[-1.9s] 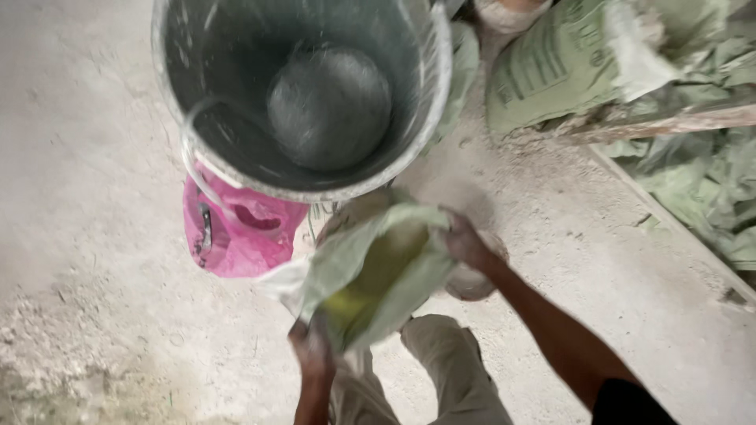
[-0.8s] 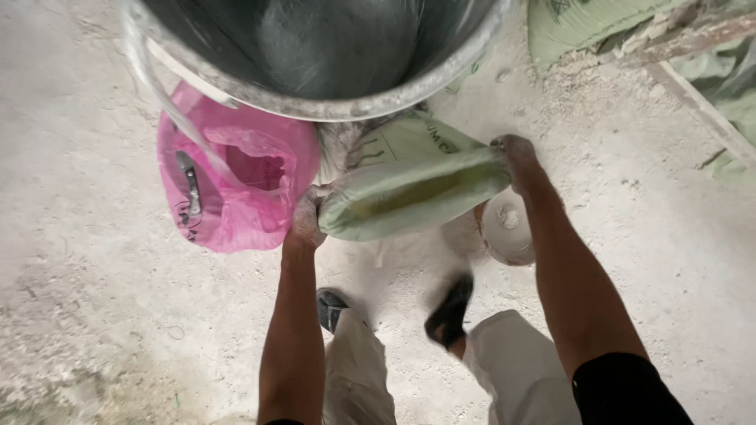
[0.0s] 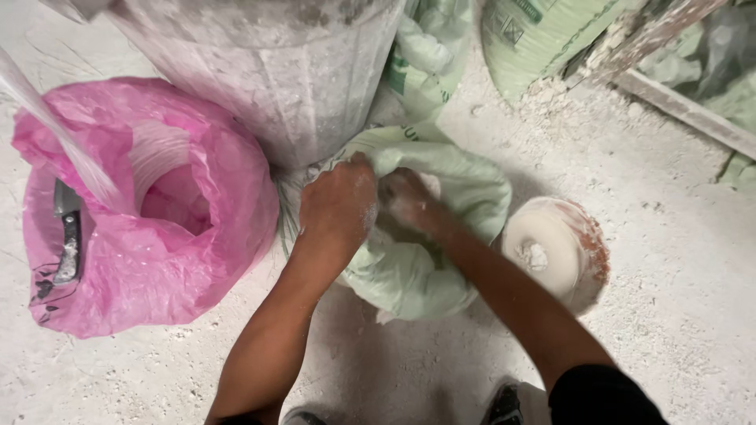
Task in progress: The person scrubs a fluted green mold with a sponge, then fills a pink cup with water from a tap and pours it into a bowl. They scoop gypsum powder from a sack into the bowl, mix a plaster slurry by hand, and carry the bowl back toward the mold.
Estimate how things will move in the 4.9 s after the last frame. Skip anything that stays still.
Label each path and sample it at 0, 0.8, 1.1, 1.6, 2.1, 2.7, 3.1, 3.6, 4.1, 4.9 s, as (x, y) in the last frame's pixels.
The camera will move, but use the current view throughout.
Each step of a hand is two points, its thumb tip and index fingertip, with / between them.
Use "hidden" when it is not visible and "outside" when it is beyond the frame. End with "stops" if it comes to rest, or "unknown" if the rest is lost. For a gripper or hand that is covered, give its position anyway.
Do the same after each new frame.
round plaster mixing bowl: (553, 254) (553, 254) (553, 254) (553, 254) (553, 254) (553, 254) (553, 254) (544, 258) (548, 259) outside
left hand: (355, 183)/(356, 176) (385, 177)/(350, 137) (416, 185)/(391, 156) (375, 178)/(353, 140) (350, 206)/(364, 150) (373, 188)/(356, 141) (529, 358)/(526, 325) (486, 283)/(475, 276) (507, 291)/(489, 285) outside
right hand: (365, 188)/(362, 175) (417, 211)/(387, 183) (536, 226)/(528, 205) (559, 228)/(554, 216) (343, 194)/(347, 188) (367, 216)/(345, 219) (549, 216)/(522, 205) (542, 239)/(540, 221) (569, 238)/(566, 236) (753, 423)/outside

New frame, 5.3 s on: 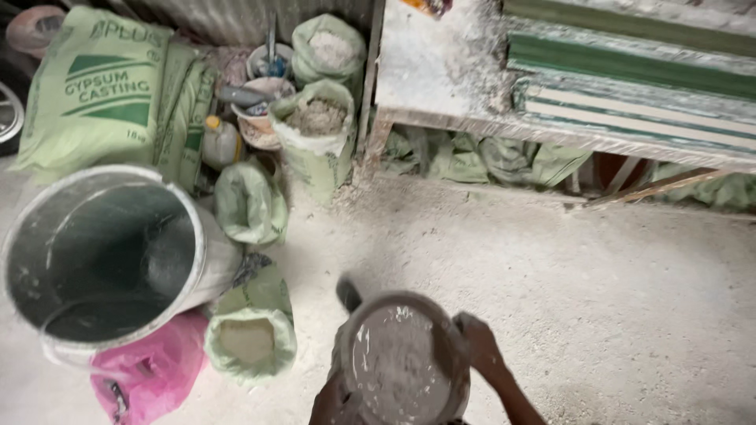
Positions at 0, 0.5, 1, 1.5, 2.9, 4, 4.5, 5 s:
round plaster mixing bowl: (400, 361) (440, 127) (421, 59) (419, 41) (427, 37) stops
long narrow plaster-covered mold: (644, 120) (644, 120) (644, 120) (644, 120) (644, 120) (714, 121) (686, 129) (724, 117)
left hand: (360, 391)/(346, 367) (388, 169)/(383, 159) (401, 112)/(393, 116) (419, 111)/(413, 118) (516, 126)/(503, 101) (528, 152)/(550, 144) (476, 149)/(498, 144) (528, 131)/(523, 133)
right hand: (447, 324)/(454, 336) (486, 100)/(496, 117) (437, 29)/(442, 28) (428, 42)/(417, 29) (611, 144)/(596, 152) (679, 134)/(660, 147) (643, 143)/(627, 151) (696, 117)/(721, 141)

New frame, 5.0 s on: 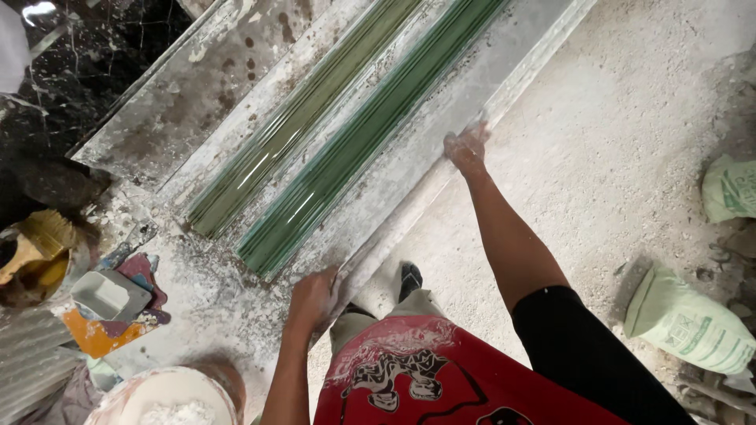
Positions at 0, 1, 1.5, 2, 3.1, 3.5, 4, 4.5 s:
long narrow plaster-covered mold: (455, 153) (424, 166) (412, 182) (410, 186) (411, 189) (413, 188) (412, 188) (421, 159)
left hand: (338, 278)/(336, 273) (318, 271)/(315, 276) (333, 243)/(325, 246) (299, 264)/(294, 269) (297, 268)/(298, 266) (295, 263)/(301, 258) (301, 262)/(299, 261) (278, 318)/(267, 318)
right hand: (436, 118)/(474, 111) (391, 158)/(418, 139) (344, 278)/(338, 273) (332, 289)/(331, 291) (328, 287)/(331, 286) (321, 285)/(323, 287) (327, 292)/(333, 299) (326, 304)/(324, 305)

